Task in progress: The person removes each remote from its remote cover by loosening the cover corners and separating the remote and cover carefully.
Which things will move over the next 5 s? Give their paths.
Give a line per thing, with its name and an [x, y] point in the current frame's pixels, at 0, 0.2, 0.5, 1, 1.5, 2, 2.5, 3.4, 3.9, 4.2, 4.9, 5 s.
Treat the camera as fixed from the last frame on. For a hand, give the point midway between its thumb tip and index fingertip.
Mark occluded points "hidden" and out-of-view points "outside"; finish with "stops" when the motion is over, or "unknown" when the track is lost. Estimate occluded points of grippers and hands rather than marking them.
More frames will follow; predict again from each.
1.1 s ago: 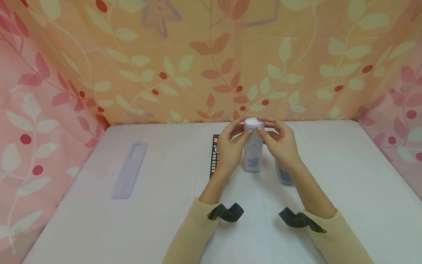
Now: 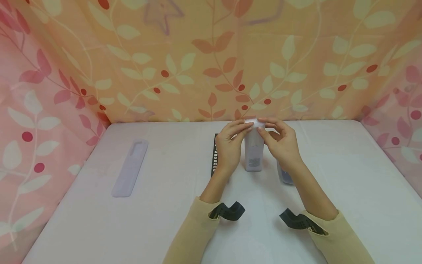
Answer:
left hand: [252, 126] [251, 126] [250, 124] [248, 123] [247, 123] [246, 123] [246, 122] [255, 124] [256, 125] [256, 125] [261, 128] [261, 127]
right hand: [258, 124] [256, 125] [256, 126] [258, 126] [258, 128] [257, 129] [257, 130] [263, 128] [263, 127] [264, 126] [268, 127] [268, 126]

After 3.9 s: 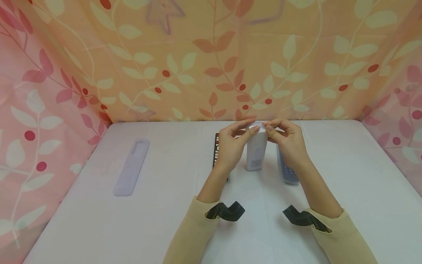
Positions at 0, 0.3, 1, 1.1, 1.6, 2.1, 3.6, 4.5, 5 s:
left hand: [257, 125] [257, 125] [262, 127] [262, 127] [261, 126] [256, 123] [253, 143] stops
right hand: [264, 127] [265, 126] [269, 126] [269, 126] [269, 124] [266, 121] [268, 135] [263, 138] [263, 141]

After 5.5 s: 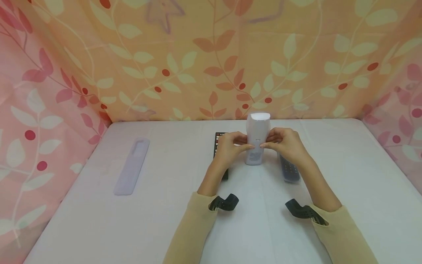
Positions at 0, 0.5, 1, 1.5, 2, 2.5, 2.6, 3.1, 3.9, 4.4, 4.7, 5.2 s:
left hand: [251, 144] [250, 147] [250, 149] [250, 150] [249, 151] [250, 148] [250, 148] [250, 146] [250, 140] [249, 139] [246, 137] [243, 136]
right hand: [262, 142] [262, 146] [262, 148] [261, 148] [260, 149] [261, 147] [261, 146] [261, 144] [263, 137] [265, 133] [266, 132] [272, 126]

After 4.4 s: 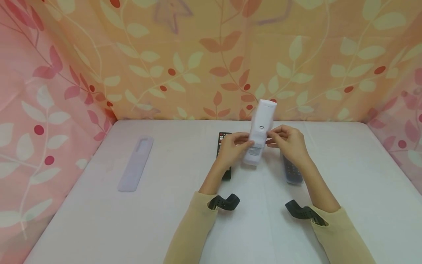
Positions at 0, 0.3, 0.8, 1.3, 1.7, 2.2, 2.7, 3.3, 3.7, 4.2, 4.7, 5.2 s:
white remote control: [260, 132] [260, 132] [260, 134] [259, 138] [259, 142] [259, 142] [260, 140] stops
left hand: [253, 139] [250, 137] [247, 136] [244, 138] [244, 142] [244, 141] [241, 145] [233, 144] [232, 142] [230, 140] stops
right hand: [269, 134] [270, 133] [276, 127] [276, 126] [275, 130] [277, 132] [279, 132] [281, 132] stops

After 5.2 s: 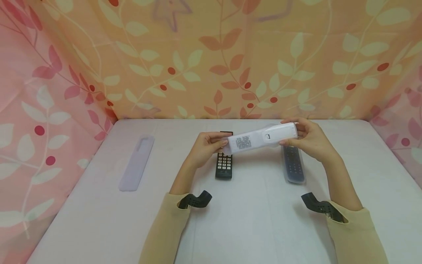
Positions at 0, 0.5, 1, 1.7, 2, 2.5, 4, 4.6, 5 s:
white remote control: [263, 137] [265, 137] [266, 137] [267, 136] [267, 136] [268, 136] [272, 135] stops
left hand: [229, 138] [228, 138] [227, 138] [225, 138] [225, 138] [224, 138] [222, 137] stops
right hand: [282, 133] [284, 133] [285, 133] [286, 133] [287, 133] [288, 133] [291, 132] stops

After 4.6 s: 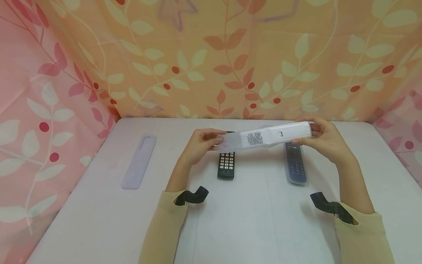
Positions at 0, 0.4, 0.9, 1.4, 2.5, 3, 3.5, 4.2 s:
translucent silicone remote cover: [254, 138] [254, 138] [252, 137] [250, 138] [246, 140] [241, 148] [238, 152] [236, 151]
left hand: [223, 137] [223, 137] [221, 136] [220, 137] [220, 141] [228, 147] stops

